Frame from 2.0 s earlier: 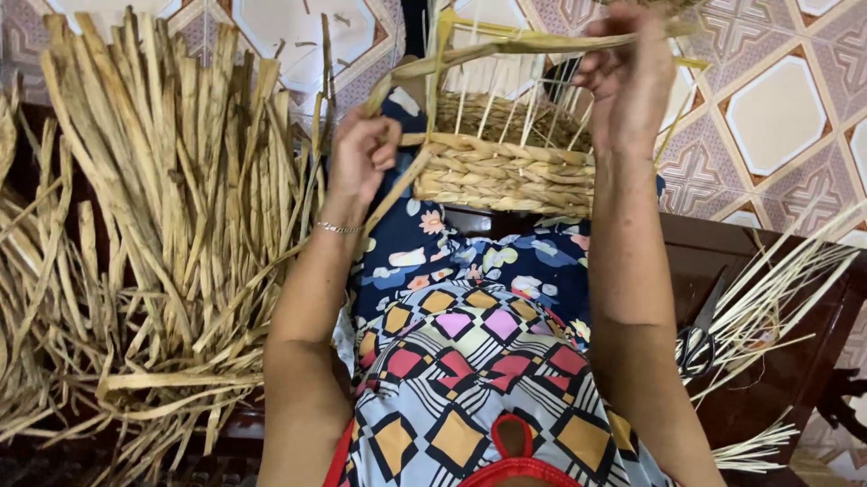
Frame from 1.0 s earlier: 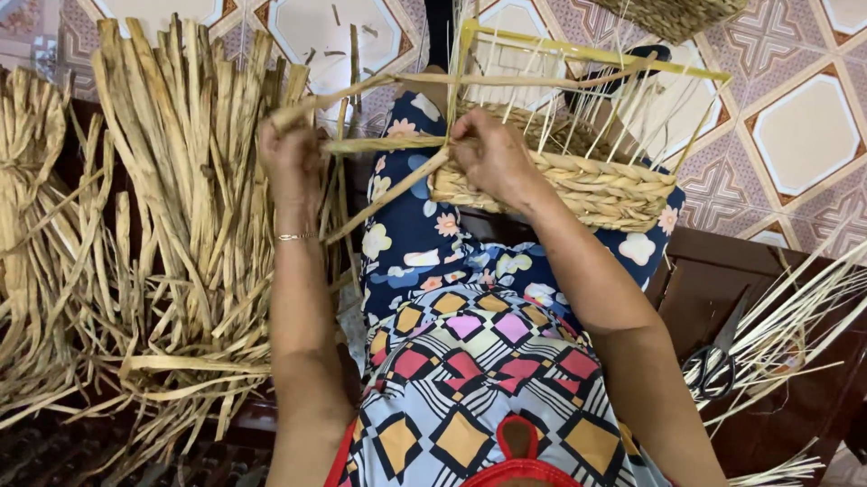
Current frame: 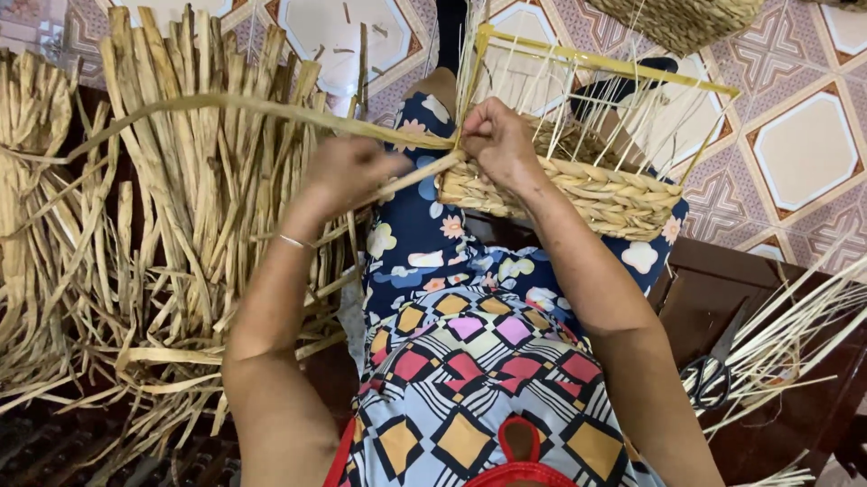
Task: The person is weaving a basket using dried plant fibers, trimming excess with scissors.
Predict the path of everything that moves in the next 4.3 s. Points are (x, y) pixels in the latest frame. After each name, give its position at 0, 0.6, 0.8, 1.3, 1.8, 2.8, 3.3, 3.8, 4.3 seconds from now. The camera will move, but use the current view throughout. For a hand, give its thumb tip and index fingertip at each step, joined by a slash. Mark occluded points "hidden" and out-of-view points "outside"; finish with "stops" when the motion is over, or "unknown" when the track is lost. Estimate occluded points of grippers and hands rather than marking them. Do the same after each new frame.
partly woven rectangular basket: (569, 162) (573, 158) (587, 140) (525, 53) (564, 112) (550, 126) (560, 121) (545, 122) (581, 128)
long greenish dried fiber strand: (230, 101) (221, 116) (216, 92) (501, 43) (475, 187) (449, 193) (489, 198) (496, 208) (506, 231)
short tan dried fiber strand: (406, 180) (436, 112) (426, 55) outside (616, 67) (606, 102) (615, 106) (629, 82) (634, 156)
left hand: (395, 162)/(372, 157) (426, 115)/(417, 89) (405, 115)/(402, 108) (321, 6)/outside (384, 9)/(374, 31) (382, 68)/(342, 34) (618, 163)/(630, 154) (660, 150)/(661, 148) (648, 167)/(661, 141)
right hand: (467, 142)/(469, 129) (460, 127)/(468, 125) (484, 91)/(492, 89) (741, 96)/(780, 96) (761, 165)/(802, 169) (711, 170)/(712, 155) (697, 164)/(702, 153) (690, 170)/(694, 159) (683, 174)/(684, 169)

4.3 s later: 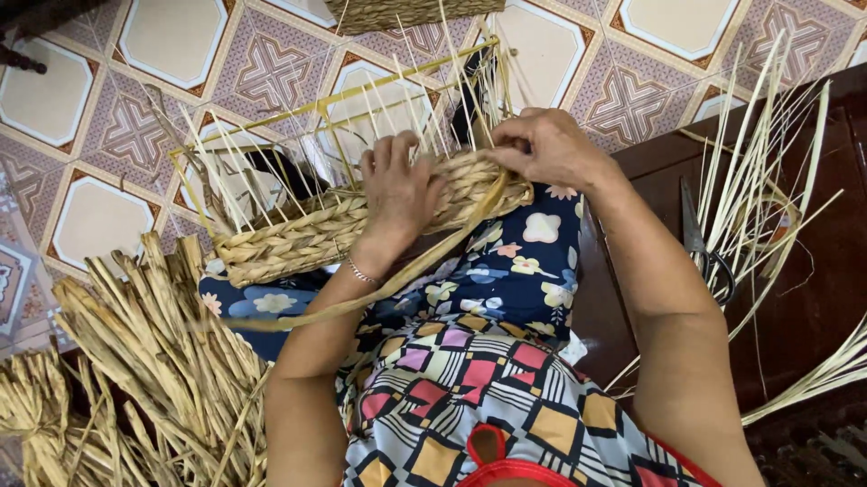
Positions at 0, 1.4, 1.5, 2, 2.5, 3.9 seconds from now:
partly woven rectangular basket: (363, 189) (362, 189) (361, 187) (356, 188) (358, 186) (346, 201)
long greenish dried fiber strand: (386, 288) (312, 109) (305, 130) (271, 193) (313, 221) (298, 290)
short tan dried fiber strand: (454, 162) (454, 184) (436, 174) (432, 223) (448, 186) hidden
left hand: (446, 175)/(432, 156) (447, 144)/(463, 149) (462, 169)/(469, 174) (405, 182)/(400, 174) (437, 204)/(433, 177) (408, 206)/(406, 195)
right hand: (494, 153)/(495, 147) (481, 150)/(477, 150) (476, 147)/(472, 143) (477, 149)/(481, 155) (461, 148)/(456, 132) (466, 156)/(473, 159)

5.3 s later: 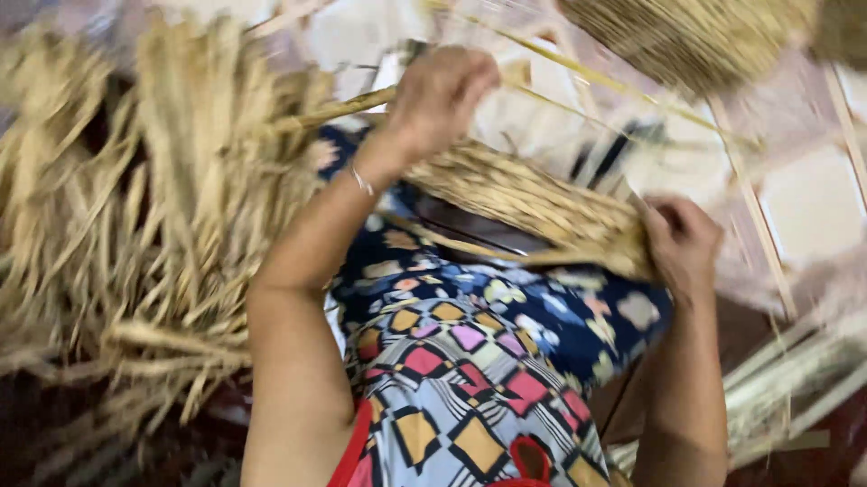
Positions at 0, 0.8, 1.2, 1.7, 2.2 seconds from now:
partly woven rectangular basket: (522, 176) (545, 157) stops
long greenish dried fiber strand: (467, 248) (528, 252) (418, 243) (539, 116) (546, 102)
golden dried fiber strand: (345, 107) (471, 150) (468, 157) (416, 148) (432, 194)
left hand: (488, 76)/(481, 58) (637, 195)/(640, 191) (565, 253)/(568, 230) (617, 170)/(625, 159) (619, 172)/(618, 169)
right hand: (651, 209)/(652, 204) (657, 201)/(667, 201) (644, 187)/(658, 163) (629, 198)/(627, 191) (649, 186)/(652, 184)

